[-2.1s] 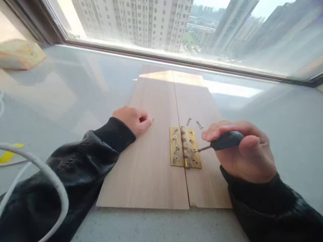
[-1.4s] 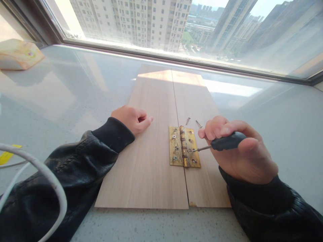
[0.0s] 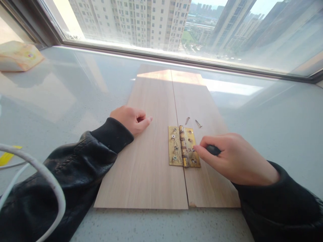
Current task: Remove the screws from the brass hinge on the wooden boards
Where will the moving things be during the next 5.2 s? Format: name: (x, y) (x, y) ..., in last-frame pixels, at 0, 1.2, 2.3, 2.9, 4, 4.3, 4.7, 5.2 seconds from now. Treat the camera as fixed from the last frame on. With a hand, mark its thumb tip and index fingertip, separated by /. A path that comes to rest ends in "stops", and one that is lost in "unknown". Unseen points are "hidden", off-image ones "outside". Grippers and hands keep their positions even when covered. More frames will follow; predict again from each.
black-handled screwdriver: (212, 150) (210, 154) (214, 152) (223, 143) (235, 131) (226, 150) (228, 160) (214, 166)
small metal screw: (192, 149) (193, 150) (192, 149) (204, 144) (188, 115) stops
right hand: (194, 145)/(207, 157) (197, 149)/(204, 156) (196, 148)/(204, 154) (207, 140)/(203, 142) (247, 111)/(228, 119) (227, 132)/(225, 147) (212, 150)/(215, 155) (209, 185)/(216, 158)

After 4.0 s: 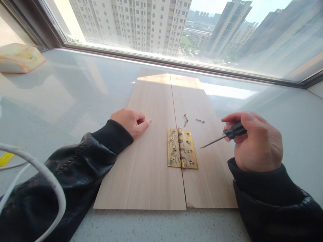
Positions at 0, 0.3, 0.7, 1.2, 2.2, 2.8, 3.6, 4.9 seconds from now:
black-handled screwdriver: (230, 134) (221, 151) (223, 161) (209, 166) (235, 178) (221, 177) (208, 169) (237, 189)
right hand: (241, 115)/(223, 122) (222, 135)/(220, 149) (208, 152)/(211, 157) (205, 184)/(211, 159) (245, 180)/(231, 192) (239, 180)/(228, 201) (212, 191)/(210, 155) (233, 215)/(242, 215)

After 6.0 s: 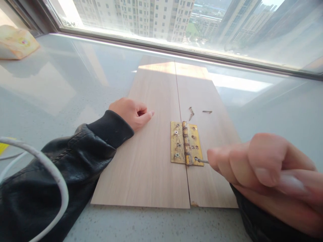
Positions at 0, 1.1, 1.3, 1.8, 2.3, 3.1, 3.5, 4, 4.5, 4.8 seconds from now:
black-handled screwdriver: hidden (264, 165) (239, 168) (235, 173) (236, 170) (264, 182) (242, 169) (248, 176) (230, 158) (231, 160)

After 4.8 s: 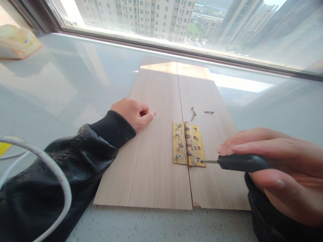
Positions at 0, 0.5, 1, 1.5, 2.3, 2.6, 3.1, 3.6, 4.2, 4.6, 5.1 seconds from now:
black-handled screwdriver: (235, 162) (252, 174) (251, 181) (252, 172) (280, 208) (274, 184) (254, 166) (254, 163) (264, 163) (258, 165) (276, 178)
small metal screw: (200, 161) (200, 162) hidden hidden hidden hidden hidden (216, 151) (219, 150) stops
left hand: (152, 113)/(140, 120) (153, 113)/(140, 120) (153, 113)/(139, 120) (155, 115)/(137, 120) (167, 92)/(146, 102) (163, 90)/(144, 103) (165, 91)/(145, 103) stops
right hand: (247, 174)/(238, 153) (301, 167)/(241, 177) (277, 220)/(235, 186) (295, 164)/(237, 191) (274, 167)/(248, 207) unknown

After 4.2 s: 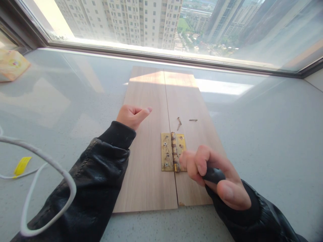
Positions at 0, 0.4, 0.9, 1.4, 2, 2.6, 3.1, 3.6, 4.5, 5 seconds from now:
black-handled screwdriver: (210, 174) (204, 177) (216, 185) (205, 172) (218, 179) (212, 178) (210, 169) (208, 186) (209, 183) (209, 180)
right hand: (227, 199)/(203, 178) (230, 202)/(195, 174) (243, 189)/(209, 197) (225, 191)/(202, 169) (247, 207)/(213, 196) (232, 197)/(203, 177) (236, 166)/(202, 177) (221, 223)/(202, 194) (222, 226)/(204, 186) (237, 204)/(202, 180)

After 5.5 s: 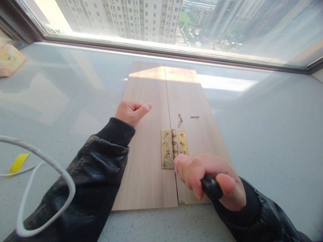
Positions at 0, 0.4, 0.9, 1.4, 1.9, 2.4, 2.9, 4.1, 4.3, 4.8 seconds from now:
black-handled screwdriver: (209, 186) (212, 183) (215, 184) (211, 182) (211, 177) (254, 164) (197, 167) (199, 168) (200, 163) (210, 144)
small metal screw: hidden hidden hidden hidden hidden (185, 162) (184, 164) (184, 164) (185, 162) (191, 144)
right hand: (238, 186)/(205, 200) (240, 205)/(209, 183) (244, 181)/(204, 183) (242, 181)/(201, 198) (241, 193)/(195, 183) (264, 189)/(234, 176) (185, 165)/(196, 170) (190, 166)/(187, 168) (192, 163)/(187, 163) (197, 142)/(196, 141)

